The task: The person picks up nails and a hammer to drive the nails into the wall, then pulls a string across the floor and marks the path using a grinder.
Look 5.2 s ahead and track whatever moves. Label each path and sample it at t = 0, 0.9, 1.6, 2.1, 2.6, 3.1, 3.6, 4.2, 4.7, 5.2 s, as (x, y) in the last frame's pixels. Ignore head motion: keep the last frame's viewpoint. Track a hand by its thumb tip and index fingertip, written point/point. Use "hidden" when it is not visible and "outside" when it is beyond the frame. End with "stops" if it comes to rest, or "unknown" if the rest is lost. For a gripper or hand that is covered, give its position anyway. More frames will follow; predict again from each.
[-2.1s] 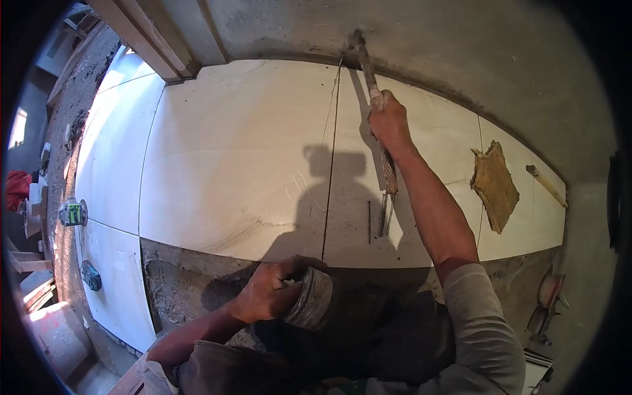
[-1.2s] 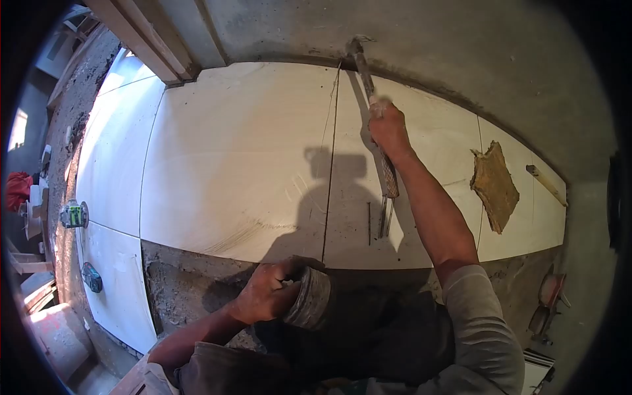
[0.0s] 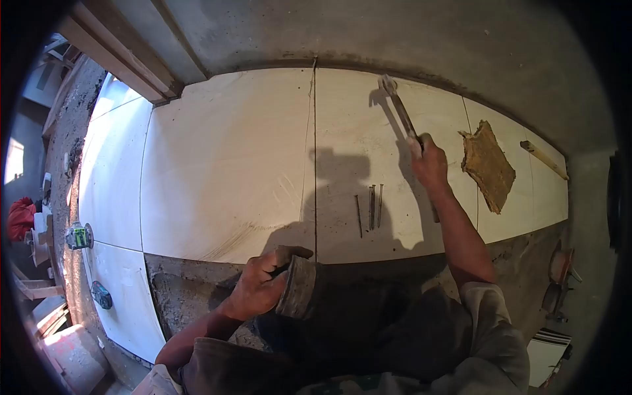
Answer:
claw hammer: (409, 133) (424, 150) (424, 151) (412, 140) stops
spool of string: (297, 286) (292, 274) (287, 274) (276, 272) (253, 264) (244, 262) (248, 258) (253, 260) (264, 268) (272, 282)
left hand: (297, 271)/(306, 256) (291, 260)/(296, 245) (282, 258)/(289, 245) (267, 262)/(273, 247) (241, 255)/(250, 240) (235, 252)/(242, 241) (238, 248)/(245, 236) (241, 253)/(248, 238) (253, 256)/(261, 244) (259, 274)/(267, 260)
right hand: (409, 140)/(418, 144) (429, 166)/(438, 167) (426, 163)/(434, 158) (326, 76)/(331, 74) (314, 62)/(323, 64) (315, 66)/(322, 64) (318, 71)/(322, 69) (310, 77)/(321, 72) (313, 86)/(321, 80) (315, 85)/(320, 77)

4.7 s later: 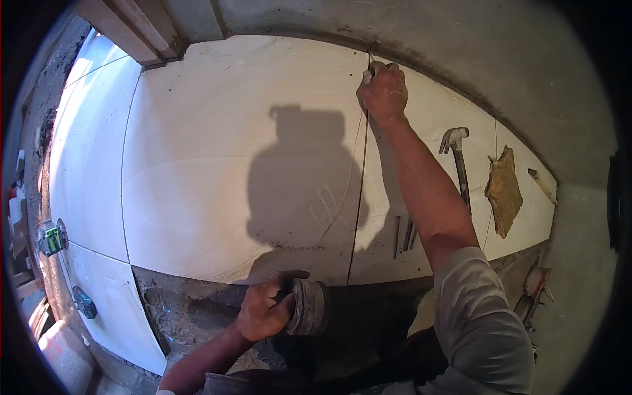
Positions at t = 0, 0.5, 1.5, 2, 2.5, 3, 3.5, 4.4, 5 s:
claw hammer: (461, 173) (461, 173) (461, 173) (465, 186) (466, 195) (467, 192) (437, 133) (432, 120) (418, 118)
spool of string: (308, 307) (313, 318) (338, 320) (342, 320) stops
left hand: (292, 292)/(302, 278) (297, 309)/(305, 293) (330, 314)/(334, 297) (339, 315)/(342, 296) (348, 315)/(353, 299) (347, 315)/(352, 298) stops
right hand: (367, 77)/(376, 71) (369, 75)/(374, 66) (375, 100)/(379, 88) (464, 205)/(473, 192) (464, 225)/(475, 213) (468, 221)/(471, 219) (438, 155)/(429, 171) (431, 139)/(424, 149) (420, 141)/(421, 147)

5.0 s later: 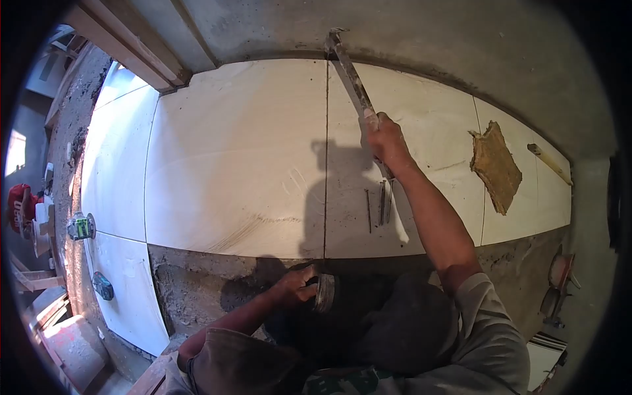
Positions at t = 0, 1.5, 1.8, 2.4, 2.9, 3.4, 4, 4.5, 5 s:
claw hammer: (361, 99) (363, 99) (360, 106) (443, 149) stops
spool of string: (324, 292) (320, 295) (320, 295) (316, 301) (315, 300) (318, 303) (322, 313) stops
left hand: (319, 286)/(326, 270) (314, 292)/(318, 273) (313, 292)/(318, 273) (312, 301)/(322, 282) (310, 300)/(322, 280) (311, 300)/(325, 284) (316, 308)/(332, 291) stops
right hand: (367, 116)/(375, 125) (366, 113)/(368, 130) (366, 121)/(368, 136) (445, 169)/(453, 176) (445, 172)/(456, 177) (424, 164)/(436, 154) (312, 242)/(322, 244) (324, 243)/(335, 245) (324, 244)/(334, 244)

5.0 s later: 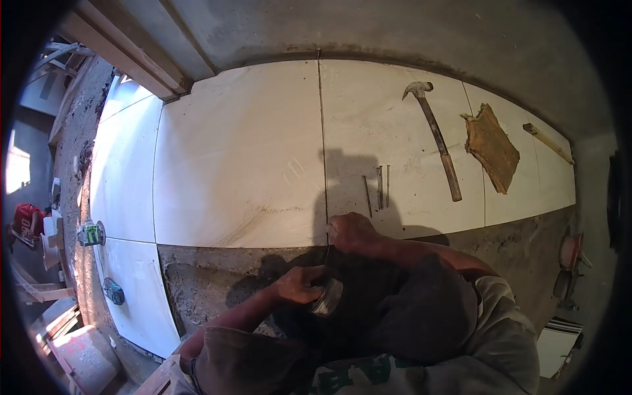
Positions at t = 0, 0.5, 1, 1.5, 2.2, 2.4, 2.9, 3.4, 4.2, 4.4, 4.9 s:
spool of string: (328, 295) (323, 295) (310, 285) (291, 288) (285, 287) (284, 289) (284, 285) (288, 285) (297, 281) (307, 277) (314, 230)
left hand: (320, 293)/(338, 275) (316, 292)/(331, 275) (297, 280)/(314, 261) (279, 279)/(292, 261) (273, 278)/(283, 260) (271, 280)/(280, 262) (270, 277)/(277, 257) (275, 275)/(281, 256) (288, 270)/(292, 252) (296, 268)/(299, 251) (308, 227)/(303, 205)
right hand: (326, 230)/(337, 230) (336, 177)/(343, 178) (320, 62)/(326, 61) (317, 60)/(322, 62) (319, 62)/(321, 65) (330, 64)/(328, 66) (316, 60)/(321, 64) (324, 60)/(325, 63) (321, 54)/(318, 56) (345, 64)/(348, 64) (441, 159)/(449, 151)

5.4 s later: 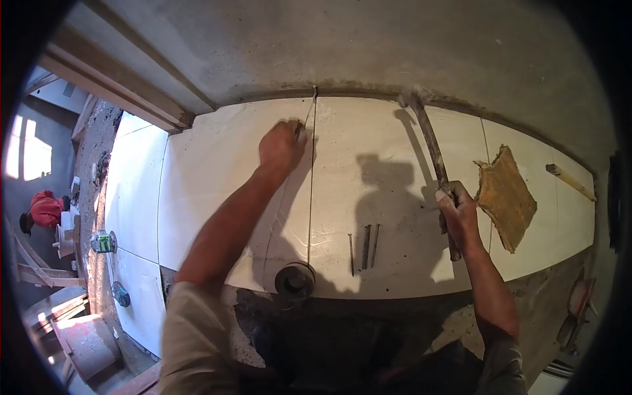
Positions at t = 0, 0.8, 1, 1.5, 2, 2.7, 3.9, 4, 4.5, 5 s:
claw hammer: (439, 170) (355, 119) (353, 111) (352, 103) (352, 100) (349, 115) (372, 115) (393, 129) (462, 243) (472, 240)
left hand: (304, 139)/(297, 131) (316, 96)/(309, 99) (316, 96)/(309, 100) (316, 95)/(309, 99) (316, 94)/(309, 99) (316, 96)/(309, 100) (317, 95)/(309, 99) (317, 95)/(309, 98) (304, 123)/(296, 117) (307, 173)/(295, 159)
right hand: (438, 193)/(442, 200) (368, 144)/(378, 144) (365, 141)/(375, 142) (367, 138)/(377, 141) (366, 135)/(376, 134) (365, 143)/(376, 142) (385, 147)/(396, 151) (407, 165)/(417, 170) (458, 273)/(457, 274) (466, 259)/(461, 258)

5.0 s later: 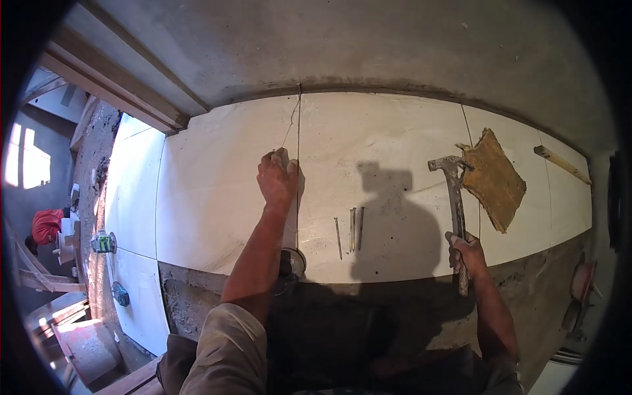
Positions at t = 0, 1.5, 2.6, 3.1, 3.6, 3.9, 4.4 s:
spool of string: (291, 267) (291, 267) (291, 267) (291, 267) (293, 267) (296, 266) (314, 289)
left hand: (293, 162)/(281, 150) (307, 101)/(297, 96) (304, 109)/(295, 102) (292, 195)/(284, 174) (297, 290)/(312, 248) (295, 291)/(308, 251) (320, 322)/(306, 263)
right hand: (454, 237)/(450, 238) (452, 235)/(454, 237) (452, 235)/(453, 238) (450, 234)/(453, 240) (451, 235)/(457, 237) (455, 237)/(465, 233) (456, 239)/(469, 230)

